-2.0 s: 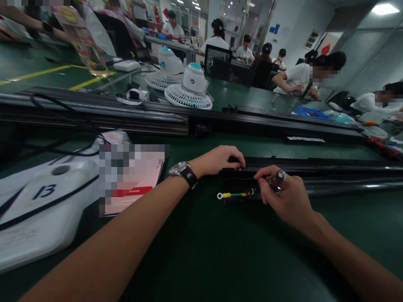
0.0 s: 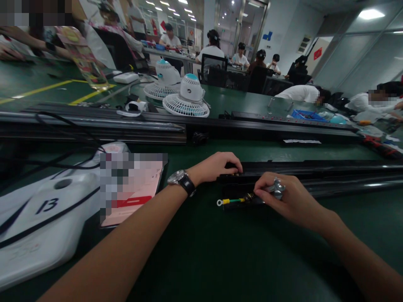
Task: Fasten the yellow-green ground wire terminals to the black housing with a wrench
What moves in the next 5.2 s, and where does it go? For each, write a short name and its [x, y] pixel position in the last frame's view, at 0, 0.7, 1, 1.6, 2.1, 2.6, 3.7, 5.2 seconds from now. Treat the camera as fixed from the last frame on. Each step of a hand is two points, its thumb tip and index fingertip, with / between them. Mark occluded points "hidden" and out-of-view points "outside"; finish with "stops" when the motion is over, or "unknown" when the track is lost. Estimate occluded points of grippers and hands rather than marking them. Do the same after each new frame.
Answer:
small metal wrench: [273, 188] [276, 185] [273, 182] [268, 168] [274, 181] [272, 185] [275, 182] [275, 183]
right hand: [259, 194]/[257, 196] [262, 196]/[255, 194] [261, 196]/[254, 197] [256, 182]/[252, 181] [259, 187]/[259, 189] [259, 191]/[257, 192] [260, 193]/[256, 194] [261, 195]/[257, 197]

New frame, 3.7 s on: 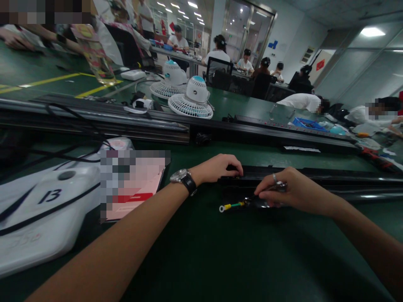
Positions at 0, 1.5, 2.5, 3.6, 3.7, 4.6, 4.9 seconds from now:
small metal wrench: [276, 187] [275, 188] [276, 185] [262, 186] [261, 187] [266, 195] [268, 197]
right hand: [261, 197]/[256, 198] [261, 199]/[257, 201] [266, 202]/[259, 202] [263, 194]/[258, 205] [263, 194]/[260, 205] [271, 192]/[266, 200] [273, 194]/[268, 203]

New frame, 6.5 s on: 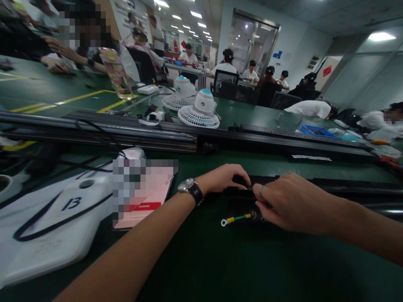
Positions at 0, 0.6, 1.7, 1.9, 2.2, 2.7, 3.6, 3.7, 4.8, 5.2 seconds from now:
small metal wrench: hidden [278, 205] [281, 202] [281, 203] [281, 205] [282, 205] [282, 206] [281, 206] [287, 201] [288, 200]
right hand: [261, 205]/[265, 205] [270, 213]/[267, 213] [270, 199]/[269, 202] [269, 201]/[267, 205] [270, 204]/[268, 209] [272, 204]/[269, 208] [271, 205]/[268, 209] [271, 205]/[268, 209] [275, 203]/[270, 204] [274, 201]/[269, 204]

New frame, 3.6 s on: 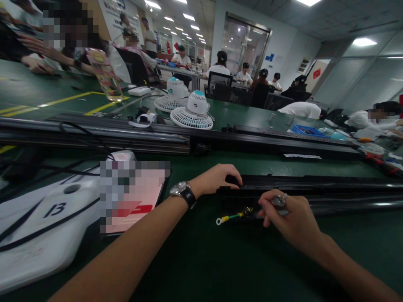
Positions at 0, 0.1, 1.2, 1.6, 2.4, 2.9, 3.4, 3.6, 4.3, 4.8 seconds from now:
small metal wrench: [273, 205] [272, 205] [278, 199] [278, 198] [281, 199] [281, 198] [276, 199] [277, 199] [278, 198] [278, 196]
left hand: [239, 189]/[243, 186] [239, 189]/[243, 186] [238, 189]/[237, 186] [238, 189]/[238, 186] [238, 188]/[237, 187] [239, 188]/[239, 189] [239, 188]/[239, 189] [239, 188]/[239, 189] [240, 187]/[241, 190] [244, 177]/[246, 181]
right hand: [262, 204]/[260, 207] [262, 204]/[260, 208] [267, 201]/[262, 203] [265, 200]/[260, 203] [269, 198]/[265, 202] [270, 199]/[265, 201] [267, 200]/[264, 201] stops

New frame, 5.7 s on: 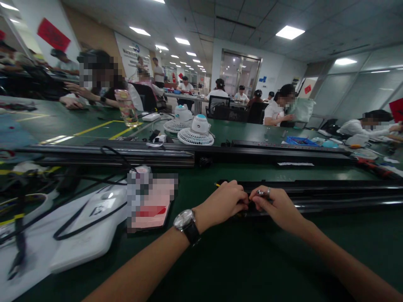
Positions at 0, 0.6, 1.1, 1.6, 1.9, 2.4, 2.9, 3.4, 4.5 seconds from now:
left hand: [246, 208]/[247, 209] [248, 207]/[246, 209] [248, 207]/[244, 207] [249, 206]/[244, 207] [249, 216]/[250, 195] [242, 229]/[245, 198] [243, 229]/[245, 201] [244, 228]/[245, 201] [244, 206]/[248, 209]

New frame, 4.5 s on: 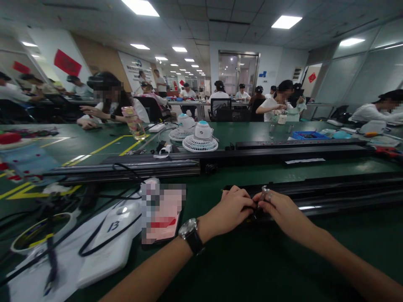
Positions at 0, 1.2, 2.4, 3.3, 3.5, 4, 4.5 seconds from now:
left hand: [253, 212]/[257, 214] [258, 219]/[253, 210] [257, 213]/[254, 216] stops

